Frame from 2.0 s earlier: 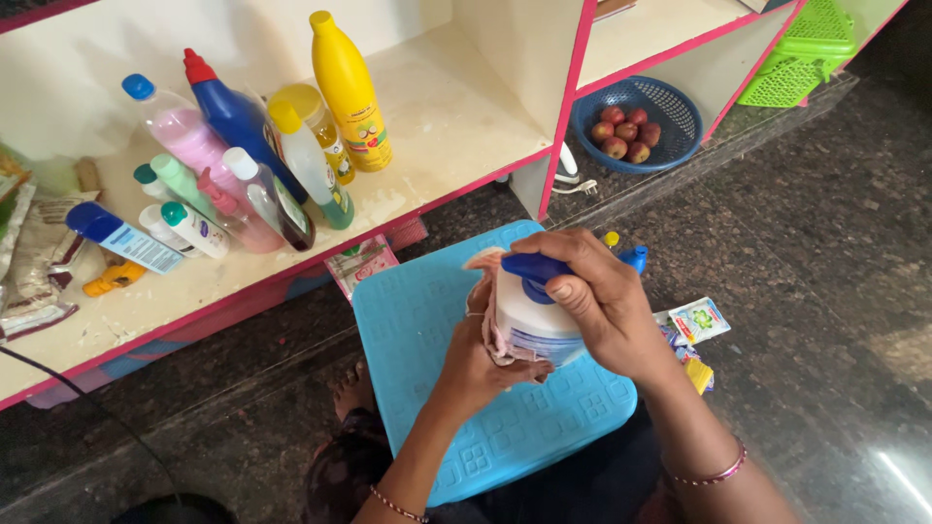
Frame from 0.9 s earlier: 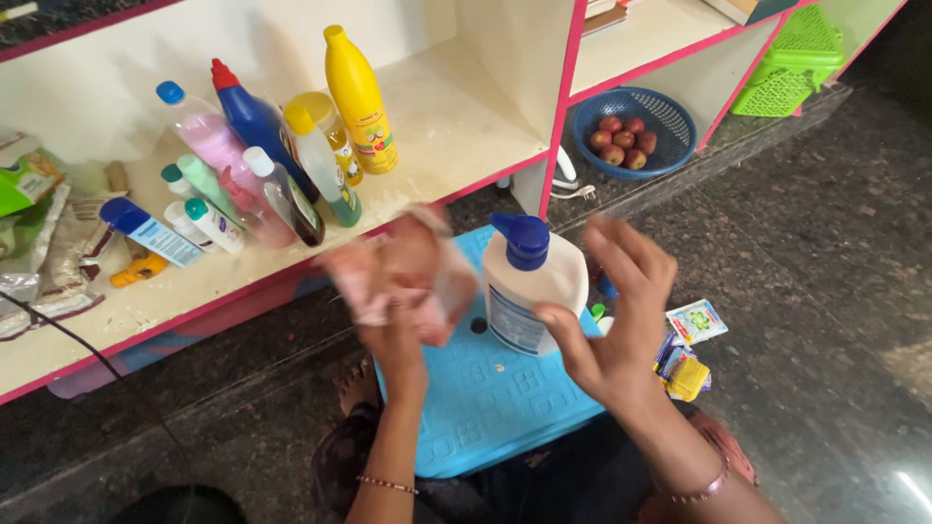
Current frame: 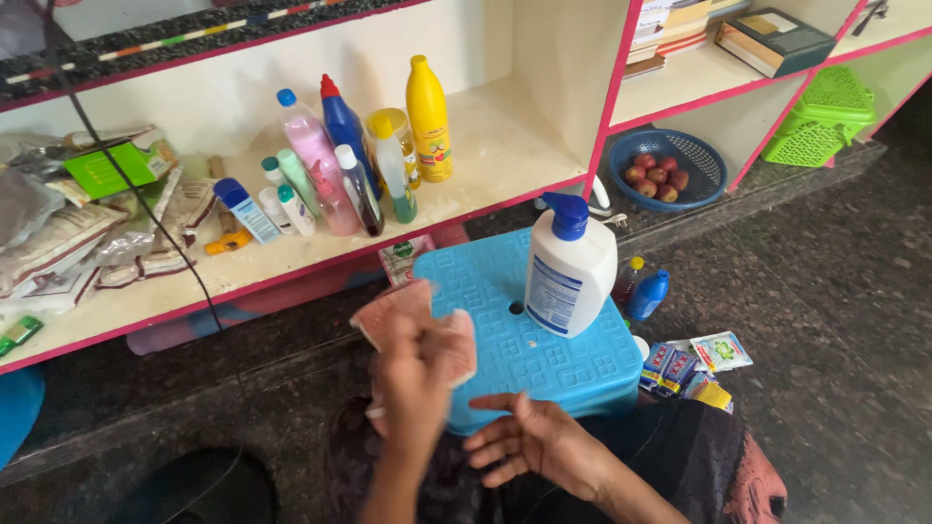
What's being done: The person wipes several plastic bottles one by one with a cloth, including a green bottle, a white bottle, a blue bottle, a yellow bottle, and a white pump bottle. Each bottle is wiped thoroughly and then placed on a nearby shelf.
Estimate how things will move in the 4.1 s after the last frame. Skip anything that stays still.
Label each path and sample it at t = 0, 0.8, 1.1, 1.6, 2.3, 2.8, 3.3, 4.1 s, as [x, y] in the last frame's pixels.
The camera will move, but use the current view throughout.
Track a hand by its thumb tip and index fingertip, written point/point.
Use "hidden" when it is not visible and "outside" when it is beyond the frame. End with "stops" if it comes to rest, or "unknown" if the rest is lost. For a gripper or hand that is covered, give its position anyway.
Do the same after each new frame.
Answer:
white pump bottle with blue top: [569, 272] [569, 272] [569, 272] [569, 272] [546, 281] [496, 252] [500, 255] [510, 254]
pink cloth: [419, 329] [789, 425] [796, 297] [801, 212] [576, 230] [552, 231] [571, 278] [567, 247]
left hand: [457, 339]/[439, 308] [539, 503]/[542, 466] [516, 480]/[524, 453] [504, 386]/[507, 365] [551, 300]/[534, 245] [518, 267]/[481, 238] [518, 267]/[480, 235] [531, 273]/[485, 237]
right hand: [524, 397]/[478, 407] [777, 338]/[711, 297] [871, 283]/[845, 254] [790, 284]/[792, 265] [596, 246]/[576, 225] [554, 262]/[549, 240] [555, 239]/[542, 228] [573, 228]/[553, 227]

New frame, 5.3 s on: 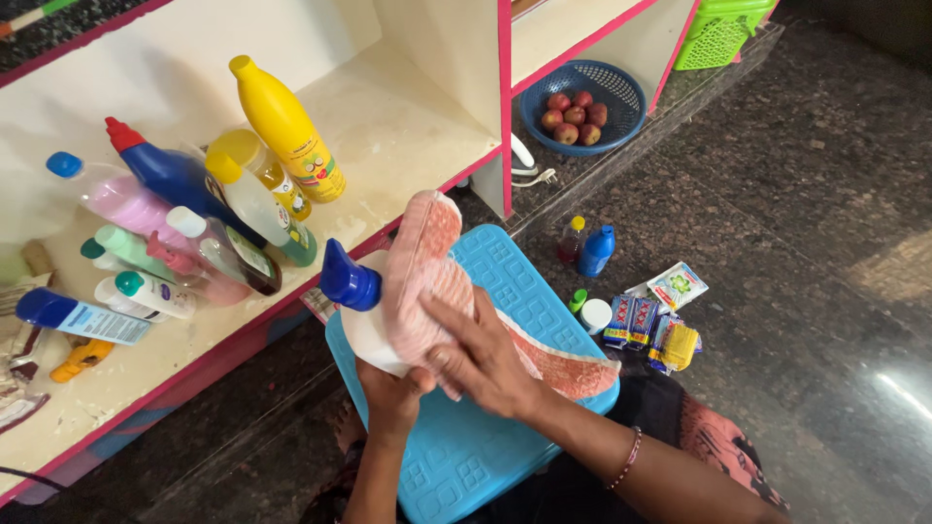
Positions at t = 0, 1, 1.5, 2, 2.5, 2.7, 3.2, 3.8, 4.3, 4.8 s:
white pump bottle with blue top: [379, 320] [415, 324] [410, 328] [363, 307] [391, 314] [370, 286] [391, 313] [438, 337] [405, 334] [423, 332]
pink cloth: [434, 291] [521, 390] [507, 387] [429, 305] [469, 342] [423, 344] [450, 310] [524, 380] [451, 303] [466, 308]
left hand: [424, 385]/[391, 305] [371, 365]/[380, 307] [374, 367]/[380, 304] [426, 344]/[367, 311] [383, 343]/[350, 304] [346, 337]/[334, 300] [389, 343]/[383, 306] [411, 359]/[403, 299] [466, 383]/[337, 309] [463, 381]/[378, 286]
right hand: [439, 346]/[431, 299] [464, 292]/[437, 272] [460, 295]/[441, 267] [425, 394]/[413, 331] [440, 328]/[439, 286] [408, 403]/[381, 365] [437, 378]/[430, 331] [473, 302]/[458, 246] [467, 353]/[460, 293] [482, 300]/[452, 284]

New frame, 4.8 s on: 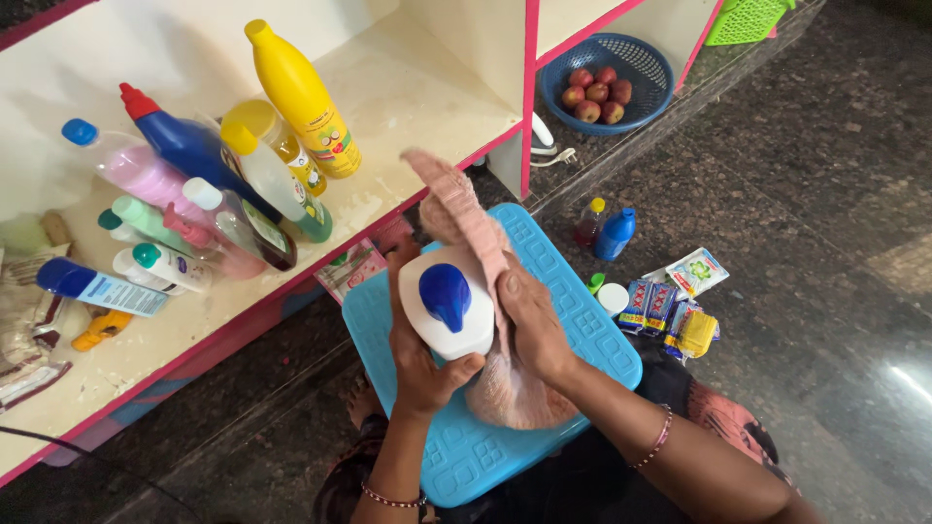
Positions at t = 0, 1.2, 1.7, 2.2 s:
white pump bottle with blue top: [447, 306] [399, 299] [437, 324] [389, 292]
pink cloth: [488, 284] [490, 351] [524, 364] [457, 280]
left hand: [485, 357]/[400, 259] [365, 322]/[368, 277] [416, 338]/[418, 291] [372, 332]/[350, 274]
right hand: [505, 276]/[473, 259] [445, 325]/[447, 275] [476, 292]/[466, 242] [444, 362]/[444, 304]

